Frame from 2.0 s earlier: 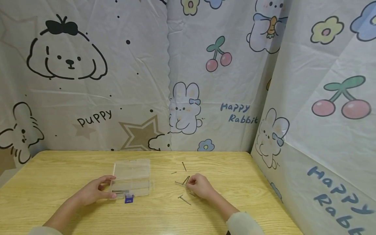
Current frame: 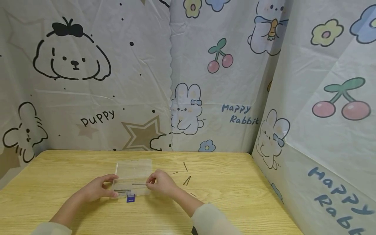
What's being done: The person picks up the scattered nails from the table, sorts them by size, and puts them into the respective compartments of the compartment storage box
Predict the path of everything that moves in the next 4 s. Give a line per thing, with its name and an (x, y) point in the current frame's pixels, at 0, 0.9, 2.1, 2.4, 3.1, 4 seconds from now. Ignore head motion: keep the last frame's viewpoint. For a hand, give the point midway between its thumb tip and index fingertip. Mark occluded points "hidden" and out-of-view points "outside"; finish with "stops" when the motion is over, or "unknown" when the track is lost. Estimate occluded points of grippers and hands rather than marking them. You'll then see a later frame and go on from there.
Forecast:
long dark metal nail: (139, 184) (123, 187) (121, 189) (121, 190) hidden hidden
right hand: (148, 183) (134, 187) (131, 187) (130, 187) (139, 178) (166, 168)

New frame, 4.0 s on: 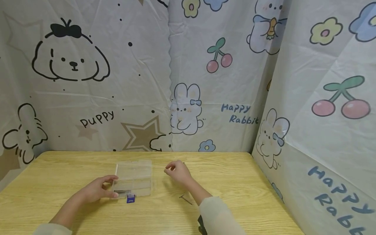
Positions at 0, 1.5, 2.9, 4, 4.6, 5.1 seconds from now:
long dark metal nail: (184, 164) (185, 166) (180, 170) (159, 180) (149, 184) (140, 188)
right hand: (166, 168) (188, 169) (186, 171) (166, 179) (157, 183) (149, 187)

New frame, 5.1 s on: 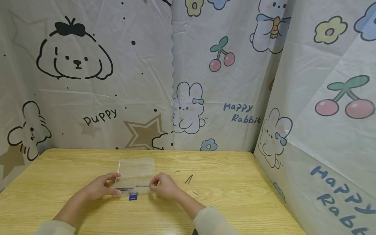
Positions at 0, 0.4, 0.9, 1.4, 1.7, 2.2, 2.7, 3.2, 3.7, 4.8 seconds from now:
long dark metal nail: (190, 180) (190, 180) (190, 180) (190, 180) (190, 180) (190, 180) (190, 180) (190, 179) (188, 180) (173, 179)
long dark metal nail: (188, 179) (188, 179) (188, 179) (188, 179) (188, 179) (188, 179) (188, 179) (188, 179) (184, 174) (191, 163)
right hand: (151, 185) (150, 186) (150, 186) (151, 182) (161, 177) (181, 172) (192, 173) (191, 175) (193, 177) (179, 176)

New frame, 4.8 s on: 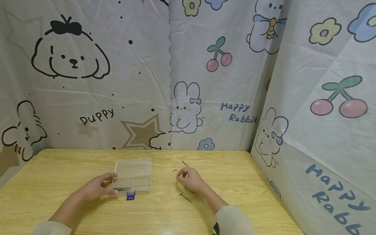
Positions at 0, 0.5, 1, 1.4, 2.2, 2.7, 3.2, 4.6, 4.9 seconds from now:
long dark metal nail: (171, 178) (161, 179) (155, 181) (150, 181) (141, 184) (139, 186) (140, 188) hidden hidden
right hand: (177, 176) (168, 177) (162, 179) (156, 180) (148, 182) (147, 184) (147, 184) (184, 167) (190, 165)

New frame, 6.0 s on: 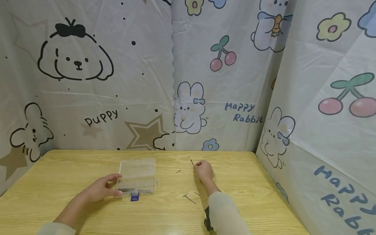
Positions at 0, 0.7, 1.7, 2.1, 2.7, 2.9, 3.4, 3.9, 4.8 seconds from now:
long dark metal nail: (193, 163) (193, 165) (180, 168) (173, 172) (164, 179) (159, 182) (149, 185) (145, 186) (145, 189)
right hand: (195, 165) (197, 167) (185, 169) (179, 173) (170, 179) (166, 180) (157, 184) (153, 185) (151, 184)

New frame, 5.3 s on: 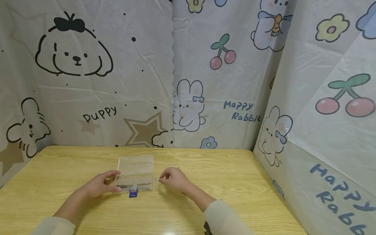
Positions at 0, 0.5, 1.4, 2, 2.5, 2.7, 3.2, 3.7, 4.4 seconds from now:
long dark metal nail: (189, 196) (189, 196) (188, 196) (188, 197) (185, 198) (181, 194) (170, 187) (159, 182) (147, 182)
right hand: (160, 178) (174, 182) (192, 197) (194, 198) (191, 197) (188, 193) (177, 186) (167, 182) (155, 181)

